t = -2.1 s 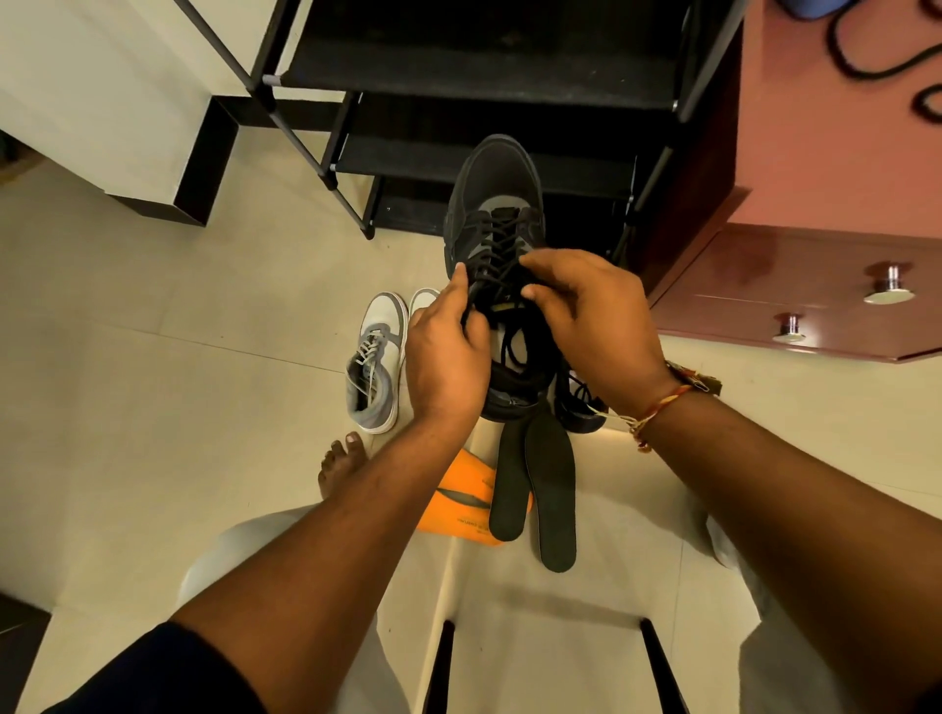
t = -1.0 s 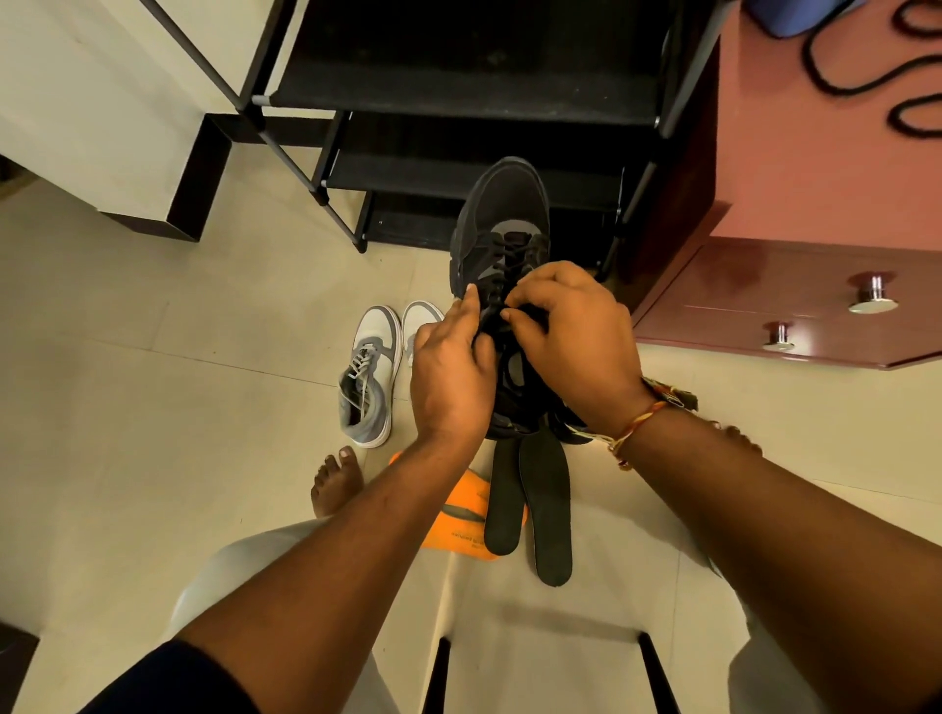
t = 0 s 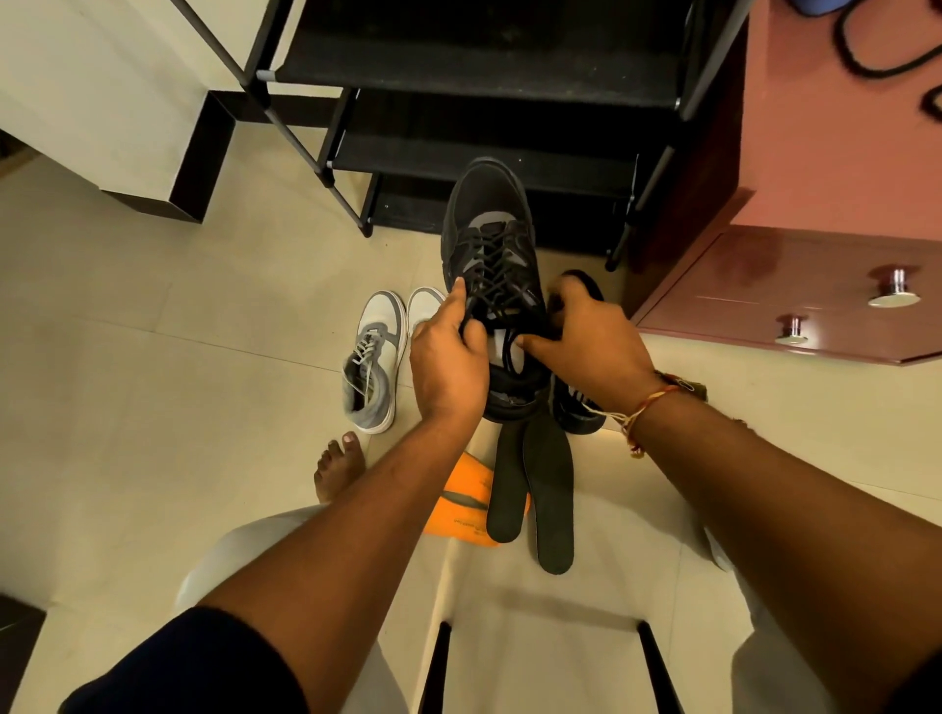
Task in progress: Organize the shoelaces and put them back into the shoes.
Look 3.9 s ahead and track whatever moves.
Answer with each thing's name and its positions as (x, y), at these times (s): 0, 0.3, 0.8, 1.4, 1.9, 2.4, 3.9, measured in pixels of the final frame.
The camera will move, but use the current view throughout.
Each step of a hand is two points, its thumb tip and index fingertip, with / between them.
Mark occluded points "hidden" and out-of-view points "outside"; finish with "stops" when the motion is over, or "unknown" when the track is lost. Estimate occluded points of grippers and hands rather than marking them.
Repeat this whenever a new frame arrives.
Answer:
black sneaker: (496, 283) (517, 326) (493, 317) stops
white and grey sneaker: (424, 312) (424, 312) (423, 347) (403, 340) (346, 321) (416, 263) (395, 246)
left hand: (464, 318)/(453, 274) (483, 347)/(478, 336) (426, 375)/(408, 370) (395, 355)/(398, 363) (416, 339)/(399, 293) (408, 293)/(411, 262) (388, 282)/(387, 250)
right hand: (522, 335)/(548, 293) (545, 343)/(554, 340) (508, 340)/(517, 332) (468, 334)/(481, 338) (460, 316)/(456, 284) (465, 248)/(461, 245) (415, 266)/(392, 274)

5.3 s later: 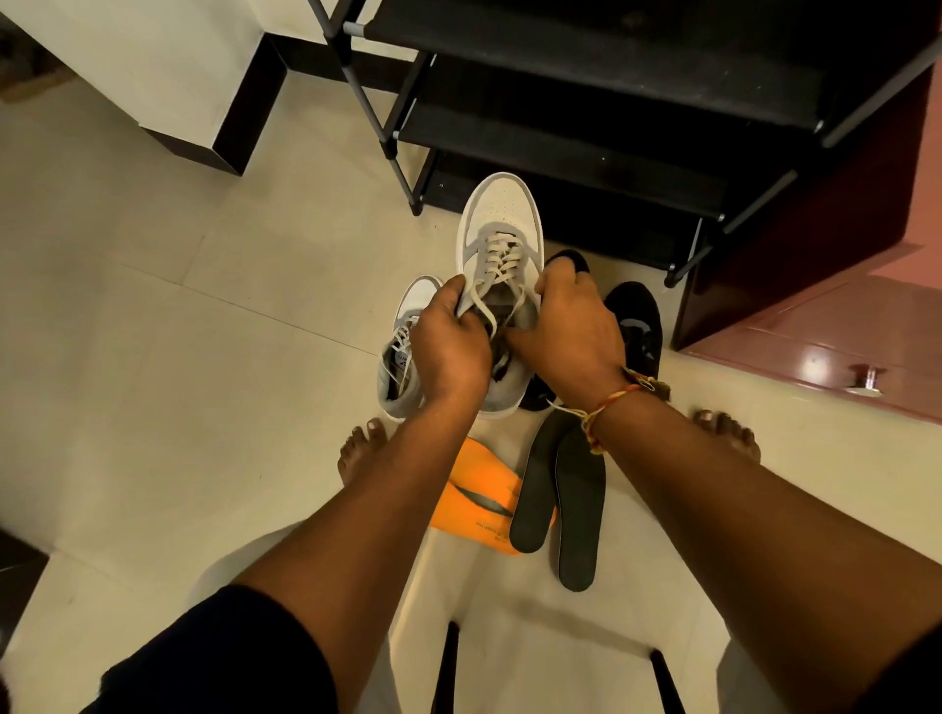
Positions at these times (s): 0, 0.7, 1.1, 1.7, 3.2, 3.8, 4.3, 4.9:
white and grey sneaker: (499, 287) (476, 359) (471, 358) (474, 415) stops
white and grey sneaker: (403, 347) (413, 345) (413, 345) (451, 232) (480, 256) (503, 249) (474, 246) (473, 251)
left hand: (460, 307)/(459, 274) (390, 383)/(370, 389) (391, 390)/(384, 395) (408, 341)/(406, 335) (438, 305)/(431, 283) (458, 310)/(447, 281) (450, 317)/(437, 292) (430, 300)/(437, 285)
right hand: (504, 323)/(540, 288) (497, 371)/(495, 365) (487, 374)/(490, 370) (456, 299)/(476, 303) (478, 280)/(476, 268) (467, 310)/(456, 303) (440, 321)/(430, 322) (473, 327)/(516, 270)

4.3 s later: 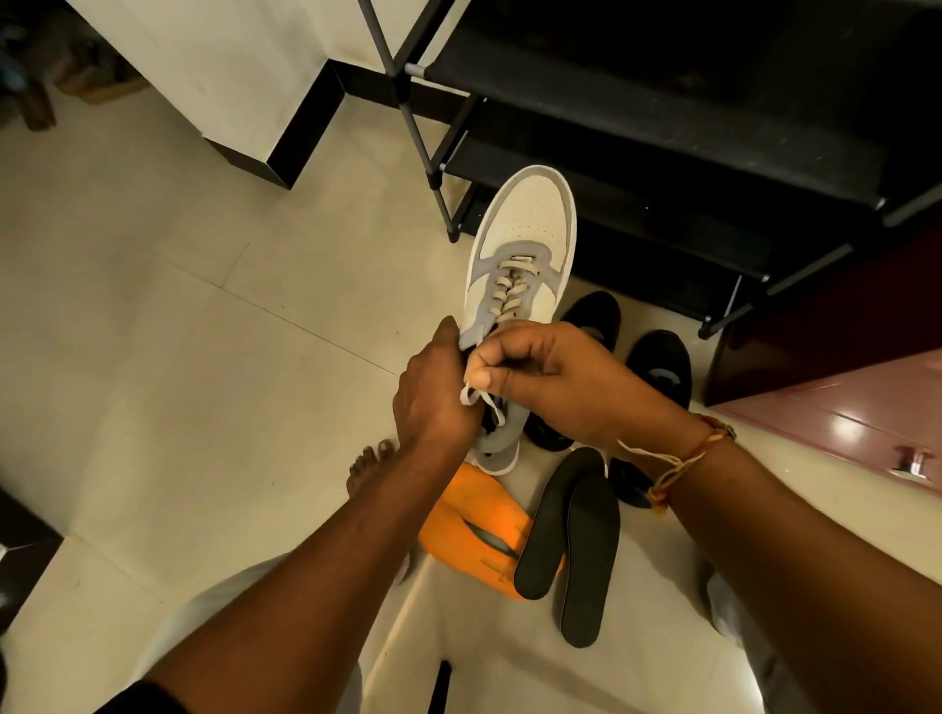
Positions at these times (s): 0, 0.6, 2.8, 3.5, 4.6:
white and grey sneaker: (496, 461) (496, 461) (483, 392) (608, 332) outside
white and grey sneaker: (512, 294) (510, 296) (424, 382) (466, 315) outside
left hand: (481, 361)/(470, 334) (463, 342)/(471, 327) (423, 410)/(409, 434) (473, 421)/(453, 417) outside
right hand: (473, 374)/(463, 373) (503, 375)/(552, 320) (486, 428)/(480, 427) (589, 422)/(624, 392) outside

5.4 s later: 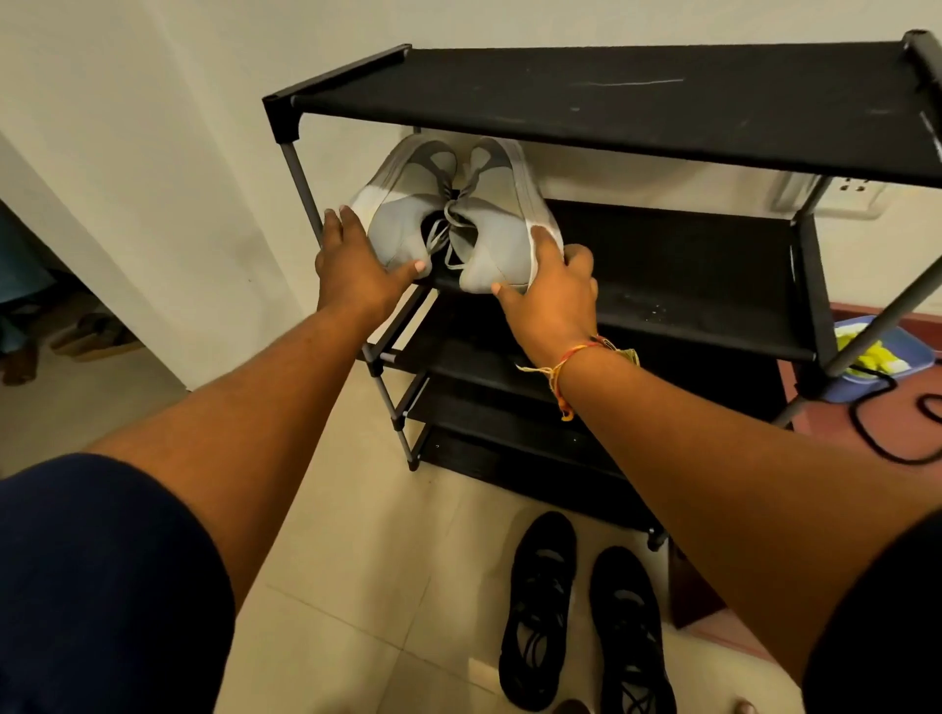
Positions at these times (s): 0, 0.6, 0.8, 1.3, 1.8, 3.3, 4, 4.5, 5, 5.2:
black sneaker: (539, 609) (539, 609) (539, 609) (543, 595) (544, 603) (680, 295) (691, 251) (693, 320) stops
black sneaker: (630, 636) (630, 636) (630, 636) (631, 647) (631, 641) (916, 326) (848, 269) (852, 354) stops
white and grey sneaker: (505, 218) (501, 247) stops
white and grey sneaker: (405, 209) (385, 231) stops
left hand: (421, 259)/(343, 205) (497, 567)/(499, 587) (517, 666)/(511, 678) (537, 653)/(514, 669) (528, 646)/(515, 660) (704, 389)/(543, 338) (631, 307)/(588, 230) (594, 560)/(573, 536) outside outside
right hand: (500, 281)/(537, 225) (574, 571)/(571, 575) (627, 676)/(626, 681) outside (637, 713)/(628, 711) (760, 395)/(875, 406) (729, 343)/(799, 279) (665, 576)/(672, 546) outside outside

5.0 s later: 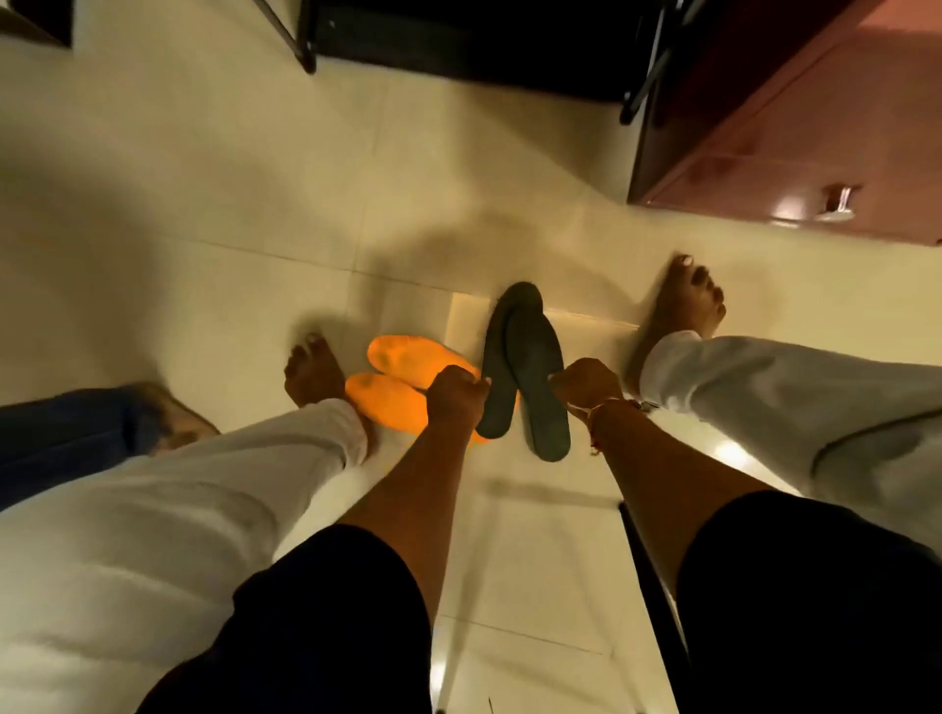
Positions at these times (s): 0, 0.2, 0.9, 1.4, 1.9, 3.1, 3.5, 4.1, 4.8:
dark green insole: (499, 361) (498, 357) (502, 346) (463, 245) outside outside stops
dark green insole: (537, 383) (535, 375) (536, 367) (547, 251) outside outside stops
orange insole: (422, 361) (422, 361) (422, 361) (422, 361) (422, 361) (422, 361) (429, 365) (434, 363) (463, 239)
orange insole: (397, 403) (397, 403) (397, 403) (397, 403) (397, 403) (397, 403) (397, 403) (412, 388) (392, 267)
left hand: (485, 379)/(474, 388) (492, 400)/(469, 408) (494, 400)/(486, 401) (458, 339)/(446, 299) (460, 84)/(439, 25) (445, 256)/(454, 256) unknown
right hand: (550, 373)/(567, 377) (545, 389)/(564, 392) (535, 391)/(557, 394) (537, 324)/(552, 260) (640, 30)/outside (521, 243)/(512, 240) (490, 389)/(498, 370) (489, 378)/(497, 366) (504, 313)/(492, 290)

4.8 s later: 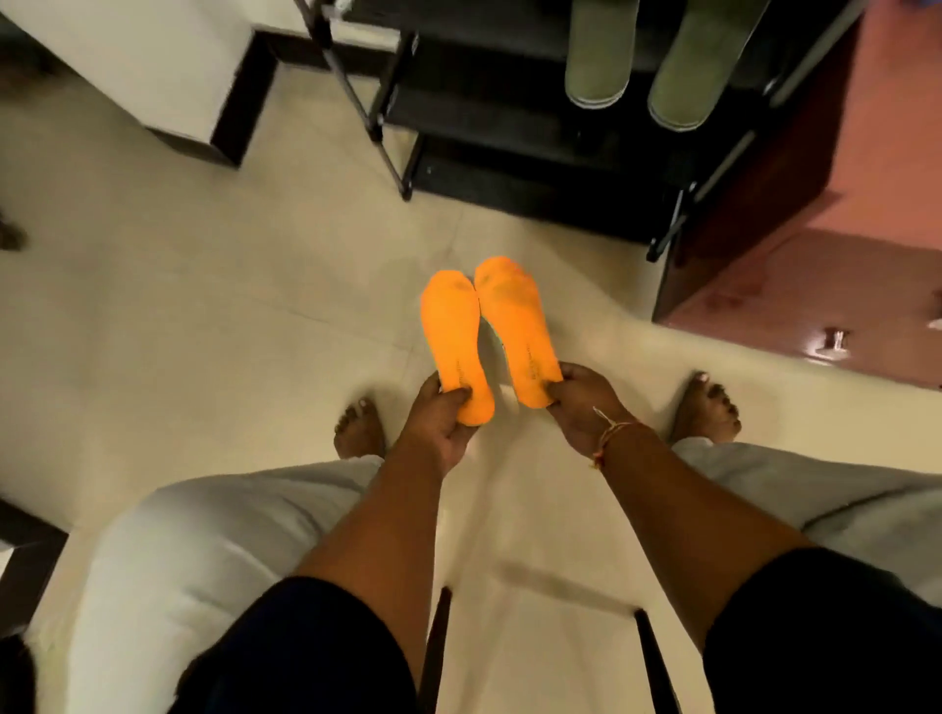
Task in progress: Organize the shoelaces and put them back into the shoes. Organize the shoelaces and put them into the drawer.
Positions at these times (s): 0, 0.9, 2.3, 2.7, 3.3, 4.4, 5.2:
orange insole: (517, 328) (444, 112) outside stops
orange insole: (456, 343) (351, 38) outside outside outside hidden hidden
reddish-brown drawer: (883, 280) (883, 280) (883, 280) (883, 280) (883, 280) (916, 291) (929, 368)
left hand: (470, 392)/(464, 371) (359, 161)/(357, 142) (419, 36)/(420, 55) (511, 163)/(517, 181) (922, 367)/(889, 390) outside (922, 368)/(941, 339)
right hand: (541, 392)/(532, 372) (450, 179)/(451, 164) (467, 32)/(484, 63) (537, 165)/(540, 190) outside outside (937, 445)/outside

